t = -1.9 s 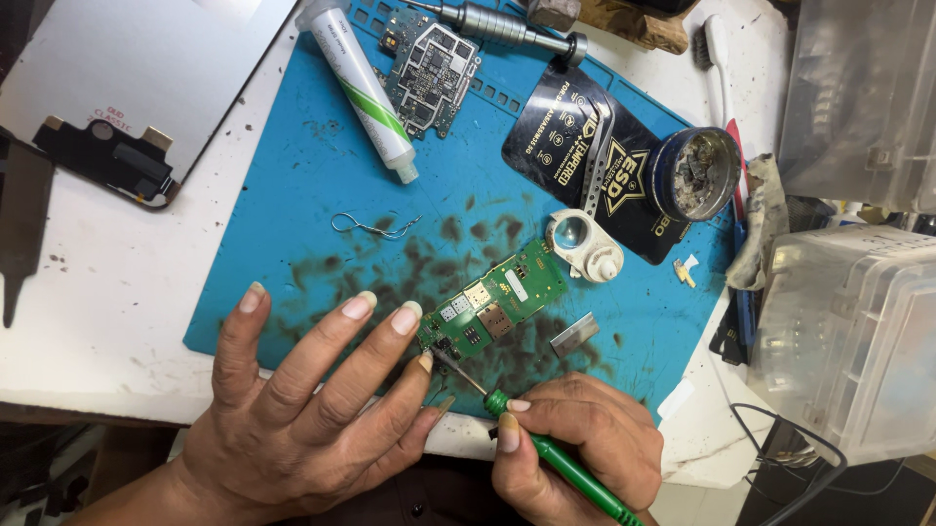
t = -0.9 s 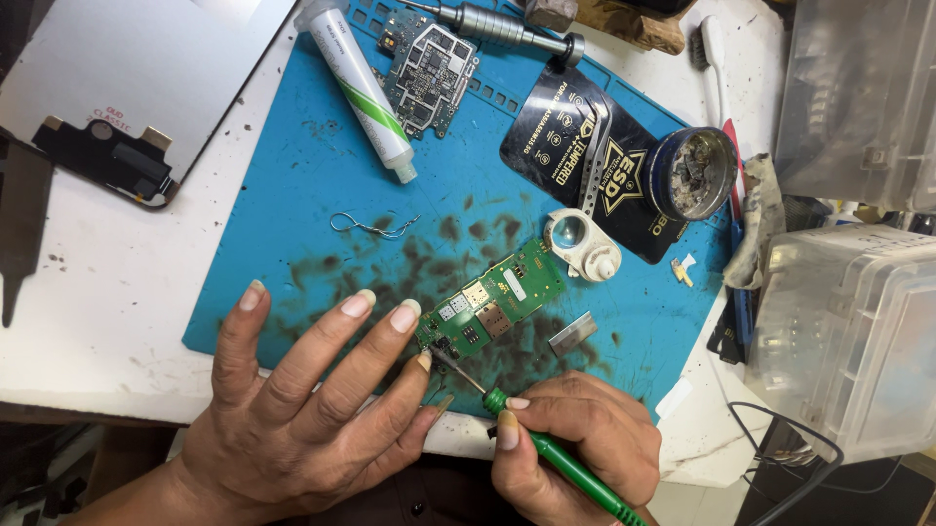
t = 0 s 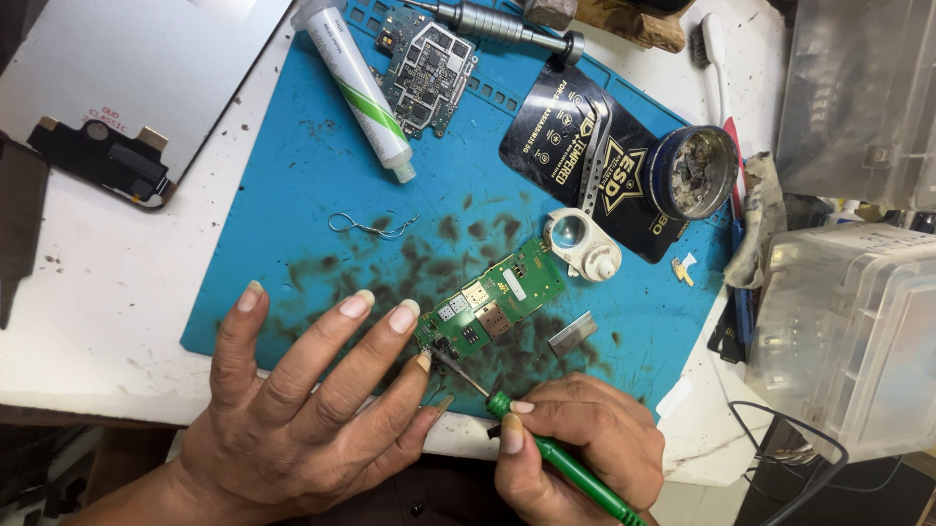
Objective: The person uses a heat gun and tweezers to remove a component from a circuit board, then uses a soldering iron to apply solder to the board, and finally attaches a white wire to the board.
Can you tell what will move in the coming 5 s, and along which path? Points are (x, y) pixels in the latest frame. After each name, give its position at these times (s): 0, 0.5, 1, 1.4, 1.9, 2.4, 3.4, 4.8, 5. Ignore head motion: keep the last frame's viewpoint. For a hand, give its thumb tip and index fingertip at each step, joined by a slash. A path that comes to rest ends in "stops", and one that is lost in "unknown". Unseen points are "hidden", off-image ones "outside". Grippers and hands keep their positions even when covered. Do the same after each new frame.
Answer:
green soldering iron: (544, 446) (544, 445) (544, 445) (543, 444) (542, 443) (542, 444) (545, 443) (566, 436) (560, 431)
right hand: (505, 411)/(525, 408) (502, 413)/(523, 406) (503, 412)/(523, 406) (506, 411)/(526, 405) (504, 411)/(523, 404) (503, 412)/(522, 406) (504, 411)/(524, 405) (529, 412)/(543, 397) (519, 406)/(535, 394)

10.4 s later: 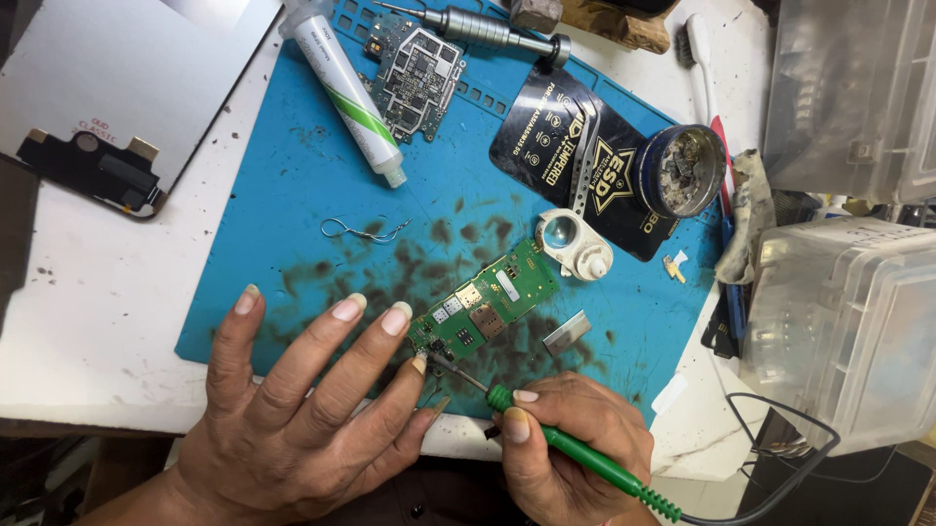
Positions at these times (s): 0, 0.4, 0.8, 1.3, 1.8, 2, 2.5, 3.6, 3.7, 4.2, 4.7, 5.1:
green soldering iron: (556, 438) (553, 437) (552, 437) (555, 439) (552, 438) (556, 437) outside (928, 317) stops
green circuit board: (484, 304) (484, 304) (484, 304) (484, 304) (484, 304) (484, 304) (484, 304) (479, 336) (442, 345) (441, 318) (374, 403) (422, 474)
clear plastic storage box: (848, 335) (848, 335) (848, 335) (848, 335) (848, 335) (848, 335) (848, 335) (848, 335) (848, 335) (803, 288) stops
left hand: (436, 428)/(405, 377) (435, 430)/(407, 377) (437, 429)/(406, 378) (436, 428)/(408, 377) (436, 429)/(405, 380) (436, 424)/(405, 374) (465, 407)/(417, 320) (419, 385)/(416, 361) (401, 391)/(367, 344) (407, 365)/(408, 348) (334, 369)/(363, 354) (433, 457)/(466, 422)
right hand: (511, 406)/(529, 398) (512, 404)/(530, 398) (510, 404)/(528, 398) (513, 405)/(531, 396) (512, 405)/(529, 400) (524, 409)/(538, 402) outside outside outside (830, 415)/outside (832, 508)/(883, 509) (829, 492)/(836, 487)

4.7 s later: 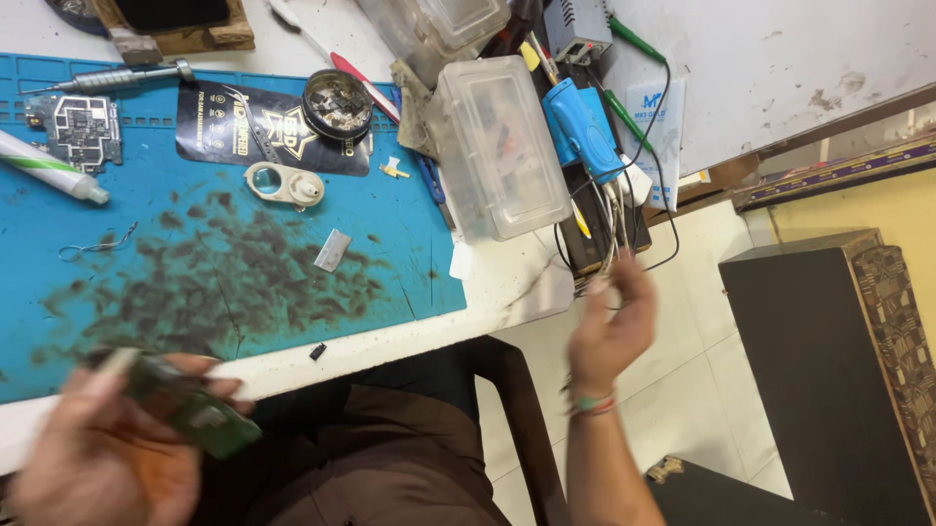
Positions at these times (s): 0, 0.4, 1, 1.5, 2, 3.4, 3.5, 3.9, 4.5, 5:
green circuit board: (183, 402) (284, 448) (321, 437) (320, 449) (339, 443) (396, 503) (370, 507) outside (383, 505) (358, 488)
white cable with stripped wire ends: hidden hidden hidden hidden hidden (481, 467) (425, 446) (367, 461) (358, 423) (345, 425)
thin white cable with plug: hidden hidden hidden hidden hidden (473, 428) (417, 417) (365, 467) (371, 441) (339, 431)
left hand: (103, 380)/(142, 363) (272, 423)/(310, 389) (343, 457)/(360, 401) (359, 461)/(361, 416) (376, 458)/(378, 411) (415, 487)/(460, 460) (392, 490)/(437, 482) outside (387, 525)/(407, 502) (370, 496)/(388, 480)
right hand: (601, 280)/(626, 257) (642, 281)/(647, 275) (509, 354)/(504, 341) (478, 296)/(480, 288) (495, 324)/(498, 318) (514, 486)/(511, 459) (477, 517)/(478, 499) (377, 450)/(344, 426) (382, 304)/(312, 296) (341, 379)/(320, 318)

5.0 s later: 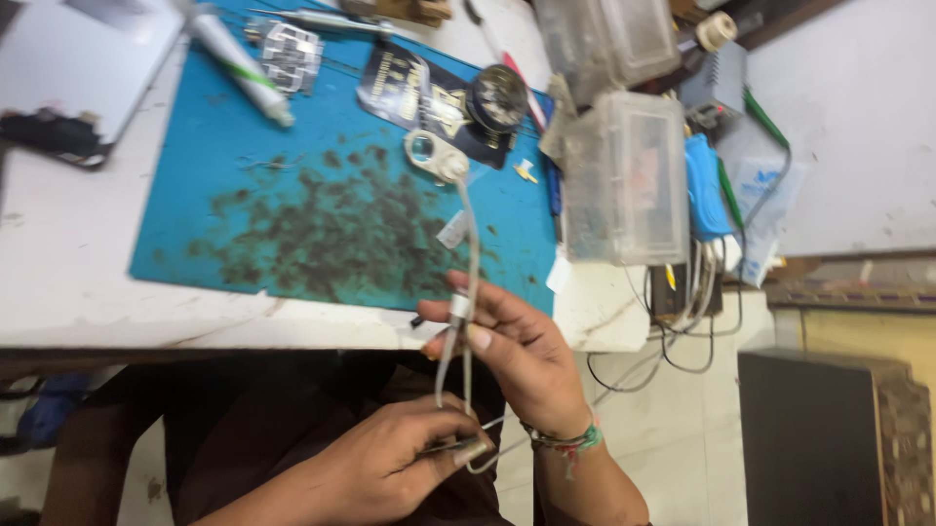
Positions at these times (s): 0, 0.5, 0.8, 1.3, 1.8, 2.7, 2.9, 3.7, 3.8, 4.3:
green circuit board: (446, 446) (385, 410) (347, 417) (294, 420) (294, 414) (373, 439) (396, 457) (413, 455) (501, 419) (605, 415)
white cable with stripped wire ends: (468, 380) (384, 363) (377, 393) (361, 408) (362, 403) (376, 397) (386, 410) (373, 400) (364, 386) (364, 386)
thin white cable with plug: (442, 387) (523, 400) (549, 394) (539, 380) (536, 375) (545, 384) (545, 397) (574, 389) stops
thick white charging cable: hidden hidden hidden hidden hidden hidden hidden (662, 350) (676, 354) (682, 409)
left hand: (465, 454)/(478, 445) (411, 409)/(435, 391) (389, 416)/(413, 395) (344, 408)/(366, 388) (347, 398)/(362, 385) (409, 444)/(431, 424) (432, 465)/(454, 449) (442, 470)/(465, 451) (518, 434)/(537, 418) (625, 433)/(635, 433)
right hand: (477, 336)/(456, 276) (737, 386)/(755, 377) (662, 333)/(657, 318) (680, 347)/(676, 341) (711, 362)/(714, 359) (654, 344)/(651, 348) (617, 340)/(611, 349) (725, 349)/(713, 345) (753, 350)/(738, 346) (774, 388)/(794, 382)

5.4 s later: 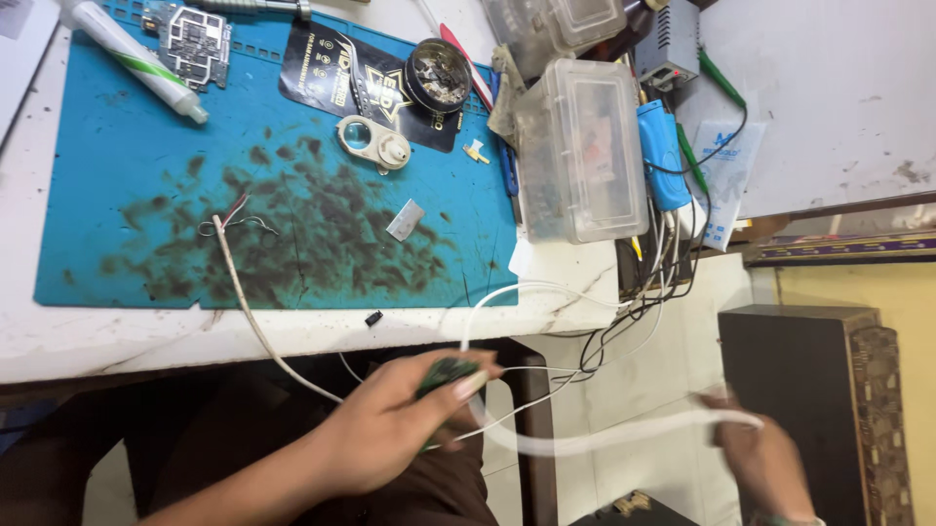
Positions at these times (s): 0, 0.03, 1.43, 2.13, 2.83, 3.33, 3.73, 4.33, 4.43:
green circuit board: (446, 383) (436, 386) (197, 382) (313, 400) (313, 406) stops
clear plastic storage box: (582, 150) (582, 150) (582, 150) (580, 123) stops
thick white charging cable: (534, 444) (505, 471) (399, 435) (456, 449) (451, 457) (449, 450) (454, 451) stops
blue glue gun: (663, 155) (663, 155) (663, 155) (663, 155) (666, 110) (622, 55) stops
left hand: (464, 384)/(492, 375) (450, 393)/(477, 382) (231, 370)/(249, 327) (342, 388)/(349, 353) (340, 394)/(347, 363) (339, 392)/(348, 359) (338, 392)/(346, 360) (333, 398)/(343, 366) (338, 394)/(350, 361)
right hand: (724, 409)/(716, 429) (699, 413)/(687, 429) (350, 396)/(343, 384) (563, 234)/(638, 190) (655, 158)/(688, 148) (706, 171)/(717, 154) (675, 226)/(685, 221) (689, 211)/(693, 218) (709, 202)/(703, 208)

